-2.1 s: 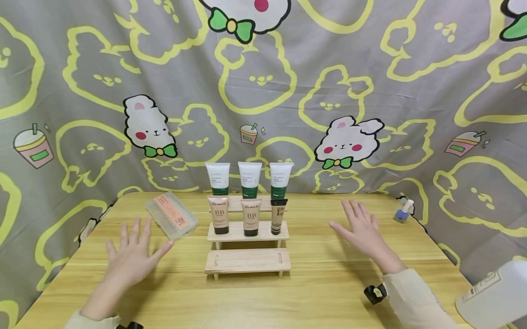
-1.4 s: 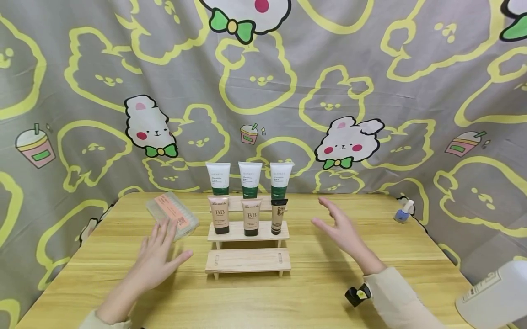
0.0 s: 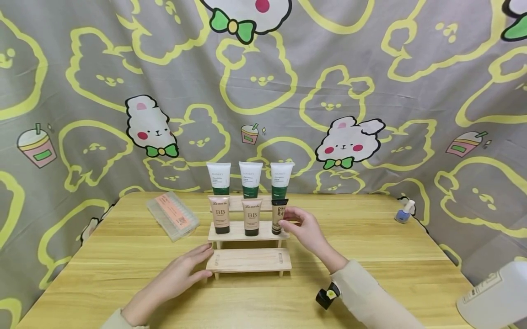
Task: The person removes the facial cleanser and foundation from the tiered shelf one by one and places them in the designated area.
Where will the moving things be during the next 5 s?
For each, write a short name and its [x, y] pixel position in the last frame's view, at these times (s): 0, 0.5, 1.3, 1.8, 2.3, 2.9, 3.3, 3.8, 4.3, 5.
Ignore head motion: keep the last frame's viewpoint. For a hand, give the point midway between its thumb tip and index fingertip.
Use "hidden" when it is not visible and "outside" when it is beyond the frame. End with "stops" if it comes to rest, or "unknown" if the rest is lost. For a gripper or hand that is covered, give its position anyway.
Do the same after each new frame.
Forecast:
slim beige and black foundation tube: [278, 217] [278, 216] [298, 214] [311, 216] [310, 221] [310, 225] stops
right hand: [280, 218] [281, 218] [300, 216] [314, 218] [313, 222] [311, 225] [314, 224] [315, 224] [318, 207] [279, 212]

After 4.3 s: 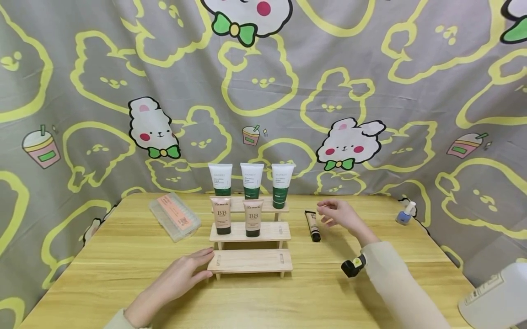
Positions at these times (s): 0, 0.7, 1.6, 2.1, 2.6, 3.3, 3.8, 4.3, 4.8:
beige BB cream tube: [253, 218] [253, 218] [253, 218] [253, 218] [262, 216] [303, 206] [332, 208] [343, 216] [342, 222]
right hand: [319, 208] [280, 213] [257, 222] [256, 223] [265, 221] [307, 211] [336, 211] [347, 218] [346, 225]

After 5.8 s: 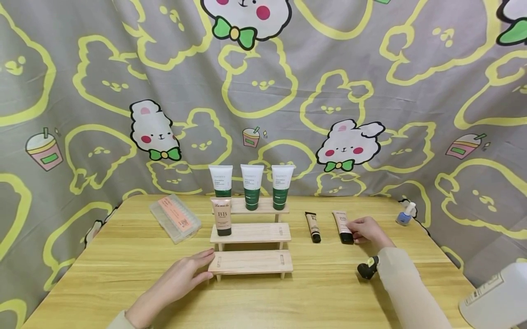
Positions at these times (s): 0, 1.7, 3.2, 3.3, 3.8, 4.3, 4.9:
beige BB cream tube: [222, 217] [222, 217] [222, 217] [222, 217] [231, 217] [255, 211] [313, 198]
right hand: [350, 228] [267, 202] [224, 221] [224, 221] [233, 221] [258, 217] [317, 204]

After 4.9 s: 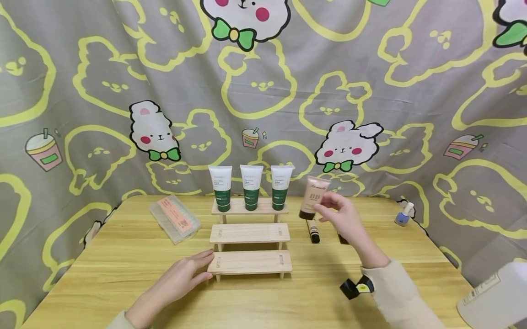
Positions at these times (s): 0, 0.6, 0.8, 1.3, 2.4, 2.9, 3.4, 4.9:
beige BB cream tube: [312, 198] [364, 202] [372, 209] [378, 223] [375, 228] stops
right hand: [316, 204] [368, 206] [375, 212] [384, 225] [382, 228] [382, 229] [384, 216] [286, 186]

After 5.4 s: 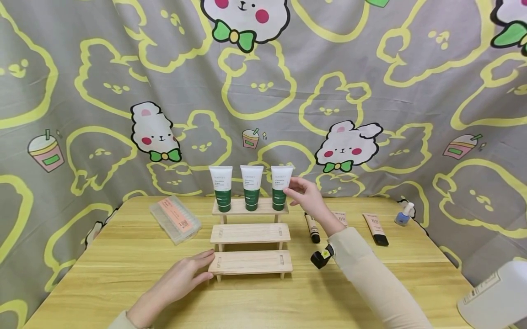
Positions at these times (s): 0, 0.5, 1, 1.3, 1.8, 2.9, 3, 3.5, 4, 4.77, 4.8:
white and green cleanser tube: [280, 187] [282, 189] [299, 196] [310, 213] [322, 255] [328, 278] stops
right hand: [285, 186] [286, 187] [303, 196] [314, 213] [327, 253] [333, 276] [334, 277] [335, 277] [341, 265] [295, 203] [293, 201]

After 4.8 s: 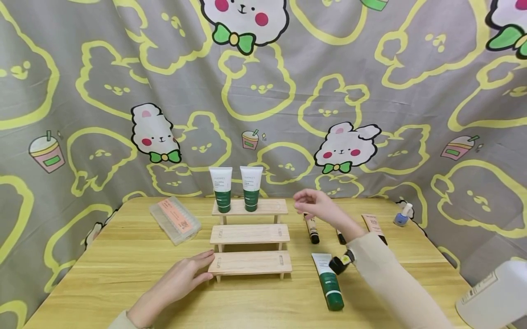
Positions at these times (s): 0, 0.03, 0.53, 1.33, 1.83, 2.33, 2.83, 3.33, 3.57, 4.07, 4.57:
white and green cleanser tube: [251, 189] [251, 189] [251, 189] [251, 189] [254, 189] [269, 193] [294, 204] [330, 224] [347, 237] [362, 270] [363, 280]
right hand: [295, 203] [292, 201] [270, 175] [257, 176] [260, 176] [277, 180] [305, 190] [341, 211] [357, 222] [367, 250] [365, 262]

